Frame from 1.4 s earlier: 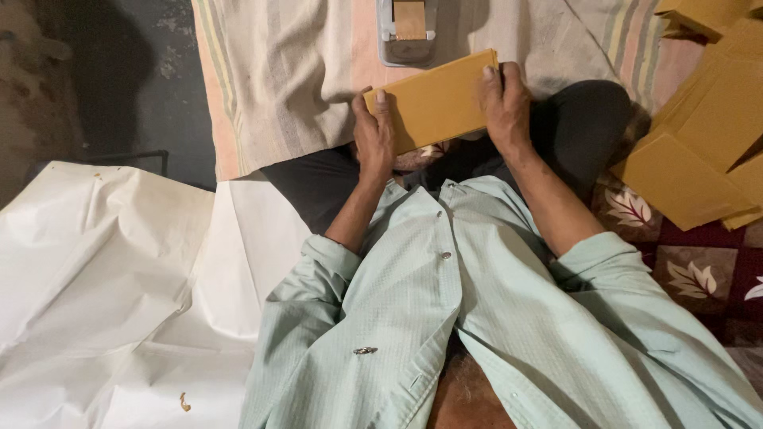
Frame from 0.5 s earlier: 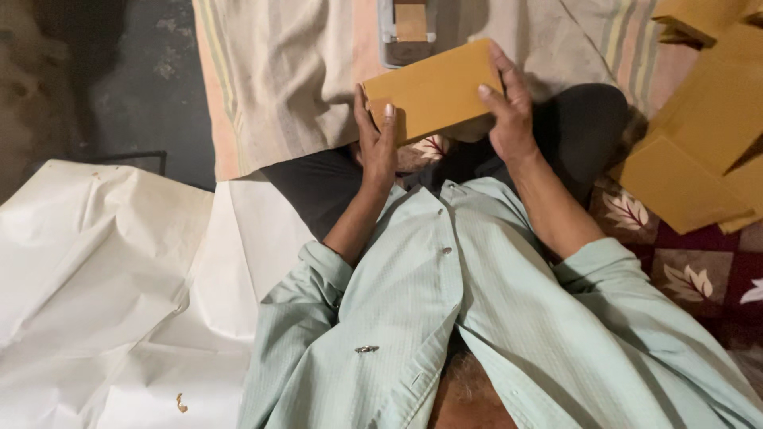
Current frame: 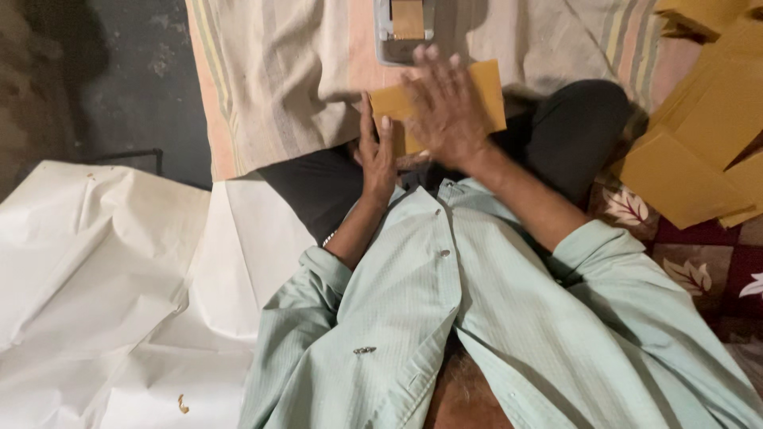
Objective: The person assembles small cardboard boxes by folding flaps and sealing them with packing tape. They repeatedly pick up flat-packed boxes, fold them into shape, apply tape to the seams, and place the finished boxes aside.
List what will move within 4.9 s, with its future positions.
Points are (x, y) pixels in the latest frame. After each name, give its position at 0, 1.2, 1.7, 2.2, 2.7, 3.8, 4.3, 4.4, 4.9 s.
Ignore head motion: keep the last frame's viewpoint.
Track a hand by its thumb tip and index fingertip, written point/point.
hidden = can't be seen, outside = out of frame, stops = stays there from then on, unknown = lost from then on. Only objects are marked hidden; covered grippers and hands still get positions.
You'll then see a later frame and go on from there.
small yellow-brown cardboard box: (436, 107) (414, 120) (418, 90) outside outside stops
left hand: (386, 119)/(366, 94) (353, 109)/(346, 90) (381, 114)/(369, 95) (424, 151)/(417, 136) (427, 123)/(424, 129) (433, 112)/(428, 139) (428, 120)/(422, 145) (429, 120)/(423, 145) (430, 129)/(427, 153)
right hand: (408, 120)/(409, 68) (461, 135)/(454, 123) (462, 137)/(456, 128) (560, 0)/(551, 9) outside outside unknown

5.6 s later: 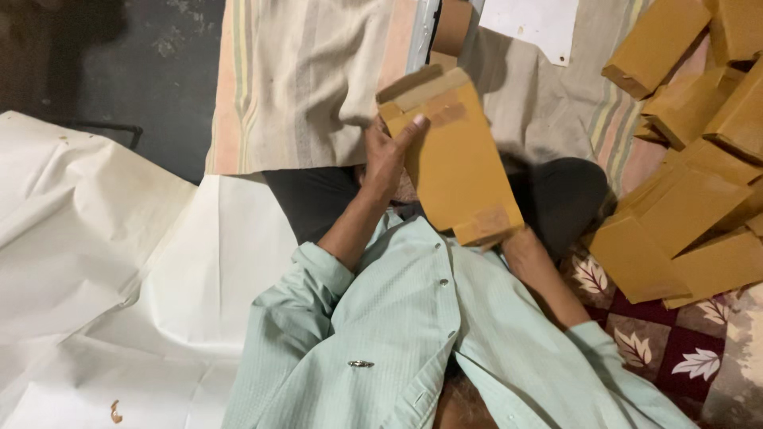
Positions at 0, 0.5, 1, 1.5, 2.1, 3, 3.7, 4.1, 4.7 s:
small yellow-brown cardboard box: (454, 158) (433, 147) (448, 166) (456, 175) (459, 183) (438, 179) (428, 169) (445, 171) (443, 175)
strip of brown packing tape: hidden hidden hidden hidden hidden hidden (439, 71) (452, 65) (453, 82)
left hand: (423, 122)/(411, 107) (408, 86)/(397, 71) (436, 115)/(415, 89) (439, 123)/(430, 95) (446, 124)/(450, 120) (447, 124)/(437, 117) (435, 111)/(429, 107) (450, 109)/(440, 106) (448, 116)/(438, 108)
right hand: (475, 176)/(470, 161) (448, 127)/(462, 83) (464, 153)/(500, 104) (501, 116)/(509, 103) (512, 125)/(494, 130) (473, 116)/(469, 116) (448, 64)/(448, 75) (457, 59)/(469, 69) (456, 91)/(456, 101)

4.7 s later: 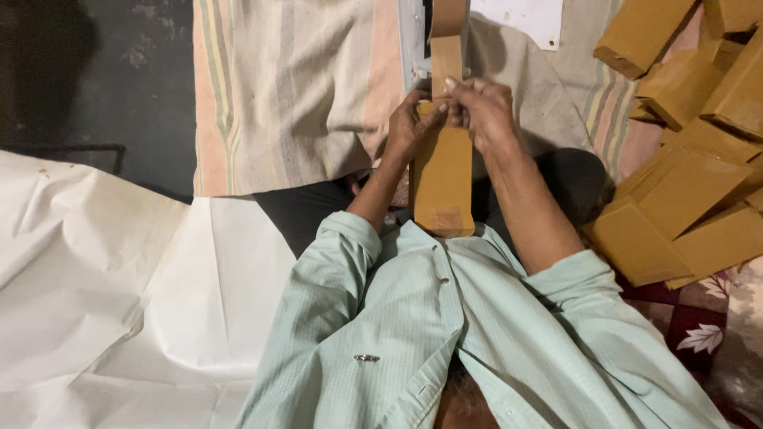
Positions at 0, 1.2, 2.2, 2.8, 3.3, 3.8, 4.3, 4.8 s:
small yellow-brown cardboard box: (442, 168) (440, 165) (440, 180) (454, 188) (453, 192) (453, 192) (459, 201) (449, 203)
strip of brown packing tape: (446, 72) (450, 93) (455, 116) (469, 163) (458, 166) (458, 172) (466, 173) hidden
left hand: (442, 107)/(432, 99) (440, 114)/(431, 96) (437, 140)/(420, 119) (453, 175)/(445, 130) (447, 188)/(474, 152) (447, 186)/(464, 148) (485, 186)/(470, 161) (456, 198)/(457, 168)
right hand: (450, 81)/(451, 91) (452, 101)/(453, 112) (456, 126)/(462, 139) (464, 164)/(470, 177) (468, 167)/(473, 179) (459, 179)/(465, 184) (468, 192)/(471, 195) (461, 170)/(472, 161)

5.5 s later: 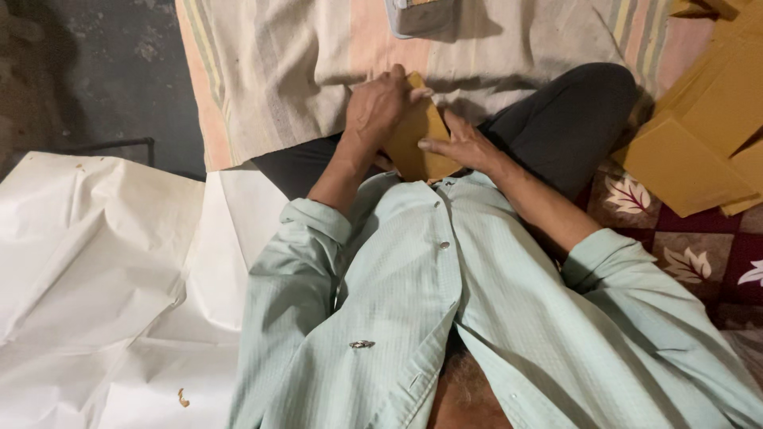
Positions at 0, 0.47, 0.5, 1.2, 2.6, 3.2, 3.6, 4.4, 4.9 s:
small yellow-brown cardboard box: (420, 131) (412, 107) (412, 104) (459, 125) (427, 69) (426, 68) (421, 70) (424, 78) (434, 74)
left hand: (427, 92)/(396, 83) (350, 80)/(343, 102) (350, 80)/(344, 103) (423, 159)/(407, 128) (483, 110)/(497, 29) (487, 84)/(493, 10) (480, 98)/(494, 16) (382, 81)/(350, 53) (375, 88)/(359, 54)
right hand: (421, 142)/(439, 114) (482, 96)/(471, 78) (476, 99)/(468, 81) (521, 98)/(484, 63) (502, 60)/(497, 51) (500, 68)/(493, 49) (481, 75)/(492, 42) (490, 57)/(481, 40) (484, 87)/(485, 48)

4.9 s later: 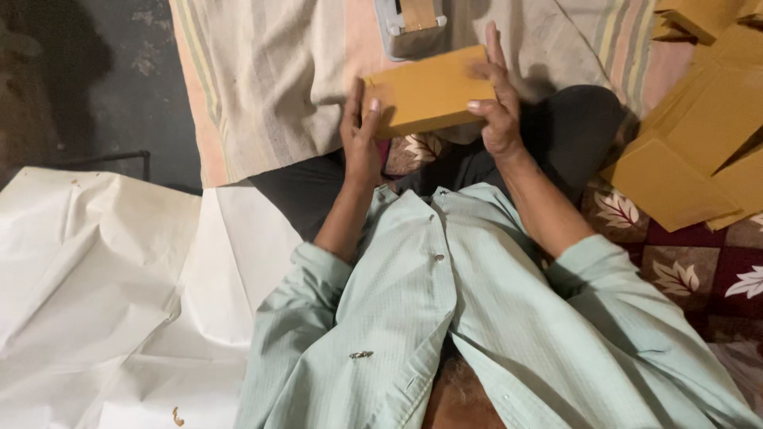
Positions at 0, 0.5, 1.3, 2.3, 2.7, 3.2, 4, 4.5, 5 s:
small yellow-brown cardboard box: (427, 92) (409, 89) (414, 85) (413, 85) (403, 89) (408, 86) (411, 89) (425, 91) (422, 84)
left hand: (370, 106)/(355, 74) (406, 113)/(359, 76) (437, 122)/(388, 67) (391, 113)/(357, 53) (412, 108)/(427, 61) (433, 126)/(441, 83) (368, 118)/(364, 75) (379, 86)/(357, 55) (428, 119)/(417, 79)
right hand: (475, 104)/(475, 67) (445, 82)/(459, 43) (444, 80)/(461, 37) (444, 123)/(460, 57) (460, 114)/(452, 71) (453, 121)/(461, 65) (452, 109)/(455, 55) (481, 57)/(483, 44) (461, 46)/(487, 19)

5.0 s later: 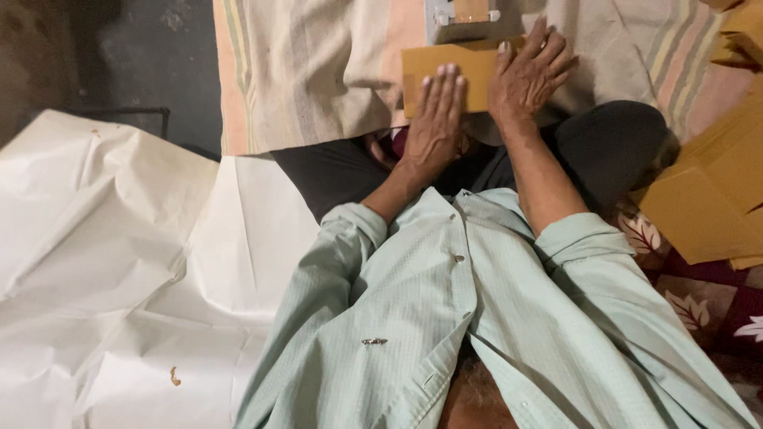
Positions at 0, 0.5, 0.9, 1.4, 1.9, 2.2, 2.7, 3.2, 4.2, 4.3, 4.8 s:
small yellow-brown cardboard box: (463, 77) (456, 76) (456, 75) (457, 78) (455, 80) (453, 81) (460, 87) (461, 77) (448, 81) (446, 76) (453, 75)
left hand: (464, 116)/(461, 72) (453, 116)/(406, 53) (452, 114)/(411, 33) (445, 116)/(426, 39) (428, 117)/(421, 75) (421, 96)/(414, 47) (420, 105)/(434, 69) (442, 99)/(398, 41) (426, 119)/(385, 76) (429, 114)/(383, 73) (445, 84)/(457, 40)
right hand: (508, 43)/(542, 18) (507, 46)/(539, 12) (507, 44)/(542, 13) (476, 78)/(524, 27) (471, 118)/(509, 52) (490, 102)/(505, 54) (505, 110)/(506, 70) (493, 66)/(528, 35) (466, 117)/(514, 44) (464, 113)/(512, 45) (464, 88)/(466, 54)

